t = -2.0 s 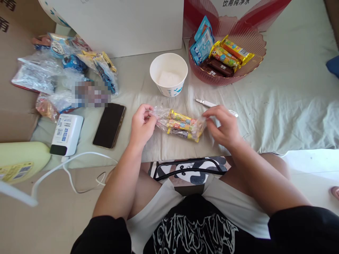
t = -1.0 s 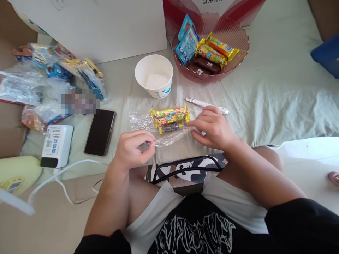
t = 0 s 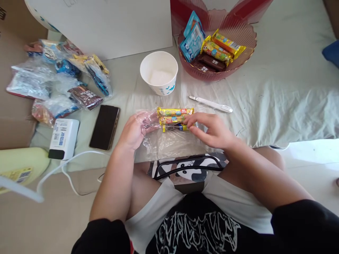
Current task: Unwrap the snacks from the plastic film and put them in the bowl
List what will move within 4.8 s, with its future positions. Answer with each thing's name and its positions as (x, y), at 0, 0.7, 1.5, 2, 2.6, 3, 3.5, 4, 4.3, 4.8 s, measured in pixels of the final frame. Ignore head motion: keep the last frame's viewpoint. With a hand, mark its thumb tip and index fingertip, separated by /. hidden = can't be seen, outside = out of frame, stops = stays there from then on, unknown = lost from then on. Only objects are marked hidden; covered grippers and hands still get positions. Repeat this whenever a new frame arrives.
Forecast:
bunch of yellow snack bars: (175, 120) (177, 123) (175, 122) (182, 130) (237, 97) (229, 4) (207, 59) stops
clear plastic film: (167, 134) (168, 136) (161, 129) (160, 125) (173, 126) (173, 123) (136, 68) (168, 128) (183, 159) (175, 126)
left hand: (150, 114)/(151, 117) (160, 113)/(159, 121) (150, 111)/(154, 118) (143, 108)/(150, 117) (140, 104)/(140, 109) (146, 103)/(146, 107) (154, 109)/(150, 114) (173, 151)/(165, 150) (178, 163)/(178, 166) (148, 114)/(142, 121)
right hand: (190, 128)/(185, 129) (180, 132)/(172, 115) (179, 130)/(172, 117) (178, 129)/(172, 119) (219, 100)/(223, 89) (212, 39)/(227, 31) (194, 102)/(190, 77) (205, 111)/(212, 81) (189, 130)/(183, 116) (214, 118)/(217, 123)

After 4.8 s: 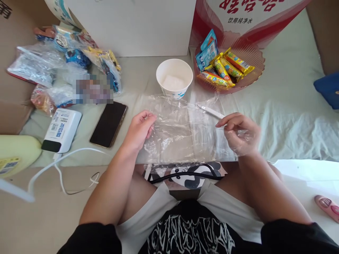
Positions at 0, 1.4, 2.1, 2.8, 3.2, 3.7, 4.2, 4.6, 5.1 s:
clear plastic film: (185, 131) (210, 134) (192, 132) (191, 132) (188, 132) (184, 129) (187, 130) (179, 129) (175, 131)
left hand: (159, 116)/(152, 121) (184, 146)/(185, 149) (168, 141)/(165, 144) (167, 133)/(162, 136) (164, 132)/(165, 131) (157, 121)/(158, 123) (162, 124)/(161, 121) (156, 120)/(152, 118) (155, 121)/(150, 119)
right hand: (224, 128)/(227, 133) (229, 117)/(235, 117) (214, 117)/(213, 127) (214, 110)/(216, 119) (213, 111)/(214, 119) (210, 115)/(213, 119) (218, 111)/(224, 103) (185, 144)/(181, 138) (189, 139)/(186, 140)

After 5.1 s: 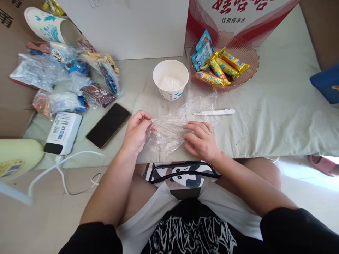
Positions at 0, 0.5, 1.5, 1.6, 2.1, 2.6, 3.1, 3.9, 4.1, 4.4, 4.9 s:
clear plastic film: (172, 131) (173, 137) (166, 163) (166, 166) (177, 142) (185, 129) (177, 134) (176, 142) (177, 133) (187, 122) (188, 147)
left hand: (153, 122)/(148, 119) (160, 129)/(155, 123) (163, 159)/(163, 151) (164, 160)/(161, 151) (151, 116)/(146, 107) (153, 114)/(154, 99) (161, 116)/(154, 105) (170, 120)/(164, 110) (159, 120)/(163, 105) (183, 135)/(182, 131) (173, 128)/(170, 130)
right hand: (186, 138)/(184, 139) (183, 144)/(184, 129) (188, 150)/(176, 132) (187, 152)/(175, 133) (195, 146)/(205, 152) (195, 128)/(198, 134) (190, 141)/(188, 140) (183, 144)/(182, 132) (186, 134)/(188, 135) (196, 128)/(193, 131) (199, 130)/(200, 137)

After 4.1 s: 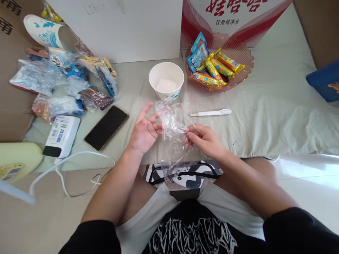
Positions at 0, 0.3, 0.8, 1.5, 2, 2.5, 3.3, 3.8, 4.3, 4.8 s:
clear plastic film: (174, 134) (183, 124) (185, 148) (182, 130) (183, 134) (178, 128) (180, 131) (172, 65) hidden hidden
bunch of blue snack packets: (107, 81) (107, 81) (107, 81) (107, 81) (107, 81) (107, 81) (107, 81) (107, 81) (107, 81) (116, 79)
clear plastic film: (107, 80) (107, 80) (107, 80) (107, 80) (107, 80) (107, 80) (107, 80) (107, 80) (107, 80) (117, 79)
left hand: (154, 122)/(159, 107) (179, 136)/(179, 132) (170, 129)/(167, 131) (175, 133)/(174, 124) (167, 125)/(165, 124) (170, 127)/(161, 116) (177, 128)/(181, 128) (150, 116)/(153, 119) (140, 118)/(141, 125) (144, 117)/(142, 124)
right hand: (183, 135)/(185, 136) (193, 129)/(189, 132) (195, 131)/(196, 138) (187, 129)/(192, 129) (196, 124)/(195, 128) (188, 130)/(194, 124) (181, 134)/(187, 126) (181, 84)/(183, 82) (144, 69)/(147, 73) (125, 94)/(123, 93)

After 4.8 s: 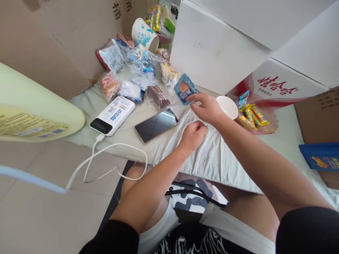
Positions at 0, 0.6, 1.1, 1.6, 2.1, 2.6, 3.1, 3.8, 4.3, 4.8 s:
bunch of blue snack packets: (186, 90) (215, 131) (217, 138) (213, 136) (216, 141) (219, 147) (221, 147) (222, 144) (221, 148) (224, 149)
clear plastic film: (186, 90) (214, 131) (216, 139) (212, 137) (215, 141) (217, 147) (218, 146) (223, 145) (214, 158) (226, 161)
white utility knife: (238, 144) (235, 143) (241, 140) (224, 145) (240, 144) (251, 146) stops
left hand: (205, 128)/(203, 132) (226, 135)/(215, 128) (223, 134)/(214, 126) (215, 142)/(214, 127) (219, 145)/(215, 130) (222, 143)/(216, 138) (214, 141)/(211, 141) (211, 136)/(210, 137) (207, 154)/(204, 159) (215, 144)/(211, 149)
right hand: (193, 104)/(186, 101) (240, 149)/(238, 141) (246, 146)/(239, 141) (230, 150)/(221, 145) (243, 148)/(239, 144) (228, 153)/(224, 142) (234, 149)/(227, 146) (244, 150)/(243, 150) (231, 165)/(223, 164) (227, 172)/(220, 169)

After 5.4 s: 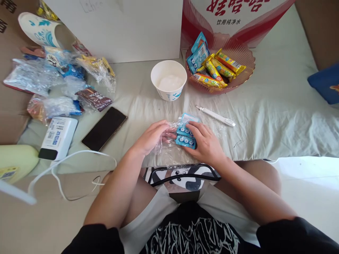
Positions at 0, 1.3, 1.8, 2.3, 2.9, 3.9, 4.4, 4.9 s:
bunch of blue snack packets: (187, 131) (218, 129) (235, 28) (230, 48) (233, 46) stops
clear plastic film: (177, 140) (180, 133) (174, 123) (172, 122) (182, 123) (181, 124) (179, 124) (190, 126)
left hand: (172, 127)/(168, 131) (164, 118)/(160, 121) (168, 120)/(165, 123) (167, 124)/(167, 125) (177, 129)/(177, 133) (156, 108)/(152, 116) (149, 112)/(135, 100) (152, 126)/(152, 120)
right hand: (182, 144)/(183, 126) (216, 130)/(215, 129) (227, 34)/(242, 28) (219, 41)/(233, 35) (175, 145)/(180, 113) (220, 113)/(215, 107) (228, 107)/(228, 106) (233, 106)/(231, 108)

